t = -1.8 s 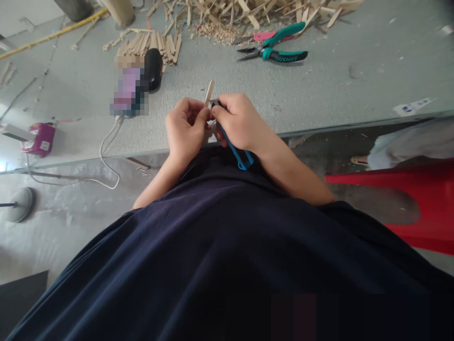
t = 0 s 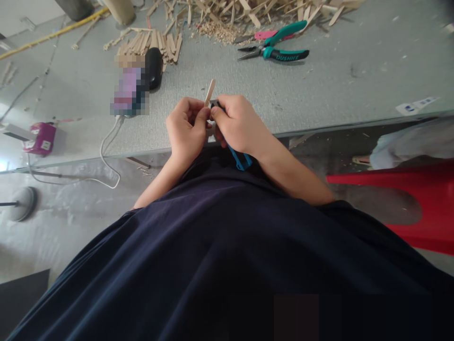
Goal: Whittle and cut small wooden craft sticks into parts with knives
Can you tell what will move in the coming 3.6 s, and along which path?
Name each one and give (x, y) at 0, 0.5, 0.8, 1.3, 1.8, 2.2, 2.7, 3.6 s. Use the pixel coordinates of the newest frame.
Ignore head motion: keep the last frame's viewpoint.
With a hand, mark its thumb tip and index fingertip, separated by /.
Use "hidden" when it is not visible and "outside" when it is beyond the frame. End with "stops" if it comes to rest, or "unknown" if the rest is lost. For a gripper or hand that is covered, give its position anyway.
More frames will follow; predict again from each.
blue utility knife: (229, 136) (232, 136) (233, 136) (232, 134) (231, 134) (231, 135) (267, 113) (314, 56)
left hand: (213, 103)/(204, 111) (213, 103)/(203, 112) (212, 104)/(204, 113) (213, 100)/(203, 111) (213, 101)/(205, 111) (211, 101)/(205, 110) (200, 98)/(201, 98) (199, 110)/(201, 115)
right hand: (206, 107)/(221, 119) (206, 112)/(216, 124) (208, 113)/(215, 124) (209, 108)/(215, 121) (207, 107)/(216, 121) (208, 106)/(216, 120) (242, 100)/(254, 103) (289, 38)/(296, 45)

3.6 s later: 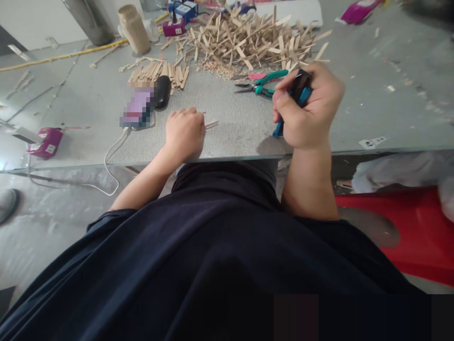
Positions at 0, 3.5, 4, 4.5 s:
blue utility knife: (292, 102) (238, 132) (238, 132) (242, 130)
flat wooden craft stick: (204, 126) (204, 139) stops
right hand: (274, 88)/(279, 92) (222, 141)/(217, 139) (221, 141)/(217, 138) (225, 140)/(221, 137)

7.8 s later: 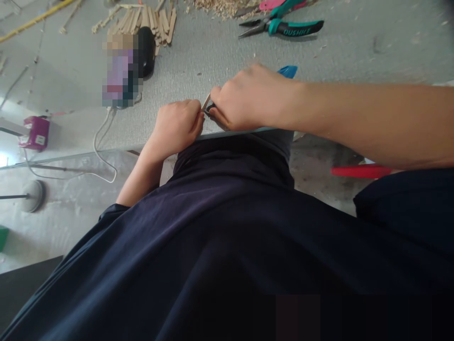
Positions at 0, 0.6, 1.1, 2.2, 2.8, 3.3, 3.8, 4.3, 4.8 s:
right hand: (211, 112)/(219, 103) (210, 110)/(219, 103) (212, 109)/(220, 103) (219, 105)/(227, 100) (212, 109)/(224, 100) (213, 109)/(223, 100) (213, 109)/(224, 100) (211, 111)/(221, 100) (208, 110)/(217, 99)

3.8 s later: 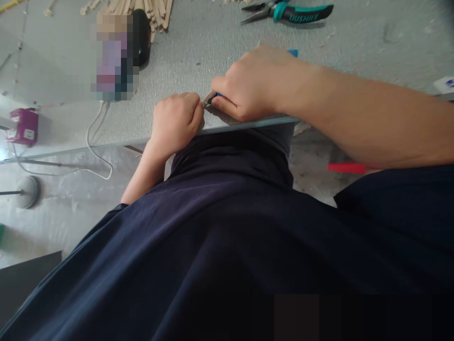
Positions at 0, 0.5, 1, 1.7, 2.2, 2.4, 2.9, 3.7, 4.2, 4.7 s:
blue utility knife: (250, 81) (248, 83) (248, 84) (248, 84) (248, 84) (248, 86) (246, 85) (262, 135) (266, 129) (286, 118)
flat wooden craft stick: (204, 102) (201, 103) (200, 101) (200, 99) (201, 99) (201, 99) (199, 95) (224, 135) (219, 135) (185, 129)
left hand: (203, 103)/(201, 118) (202, 105)/(199, 121) (200, 105)/(196, 119) (199, 105)/(196, 118) (200, 106)/(193, 118) (201, 107)/(193, 118) (205, 98)/(193, 116) (221, 141)/(209, 156) (208, 139)/(204, 154) (185, 129)/(181, 141)
right hand: (212, 103)/(223, 93) (210, 104)/(221, 93) (207, 104)/(217, 92) (206, 103)/(215, 92) (203, 104)/(219, 91) (201, 104)/(221, 90) (203, 104)/(219, 87) (224, 132)/(223, 133) (226, 129)/(232, 131) (251, 124)/(258, 116)

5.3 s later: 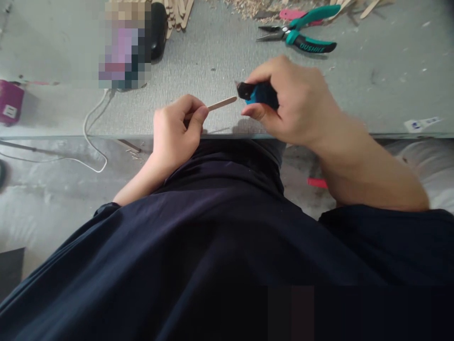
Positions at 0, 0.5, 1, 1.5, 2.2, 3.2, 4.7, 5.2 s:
blue utility knife: (268, 97) (264, 114) (257, 106) (255, 91) (256, 108) (251, 107) (260, 106) (271, 130)
flat wooden craft stick: (214, 107) (214, 117) (206, 100) (217, 96) (207, 109) (210, 110) (213, 110) (231, 115)
left hand: (210, 108)/(206, 120) (212, 118)/(211, 118) (215, 103)/(203, 104) (218, 94)/(210, 103) (210, 108)/(197, 118) (218, 121)/(201, 122) (214, 110)/(204, 124) (227, 119)/(215, 133)
right hand: (241, 112)/(241, 88) (228, 121)/(236, 115) (221, 116)/(221, 96) (222, 100)/(220, 100) (221, 118)/(233, 108) (218, 118)/(228, 113) (223, 118)/(233, 109) (242, 126)/(244, 116)

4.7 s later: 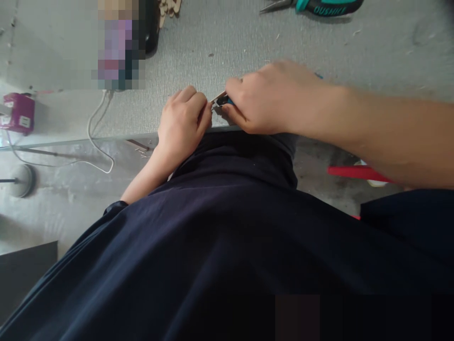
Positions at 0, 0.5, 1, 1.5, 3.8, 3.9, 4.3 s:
blue utility knife: (264, 92) (278, 117) (293, 128) (288, 91) hidden hidden (260, 115)
flat wooden craft stick: (212, 101) (232, 106) (178, 82) (210, 111) (210, 112) (211, 111) (209, 115)
left hand: (213, 102)/(204, 118) (227, 110)/(216, 127) (184, 92)/(180, 111) (202, 125)/(199, 114) (216, 134)/(203, 118) stops
right hand: (223, 109)/(235, 99) (244, 117)/(247, 104) (258, 122)/(255, 89) (245, 84)/(243, 92) unknown

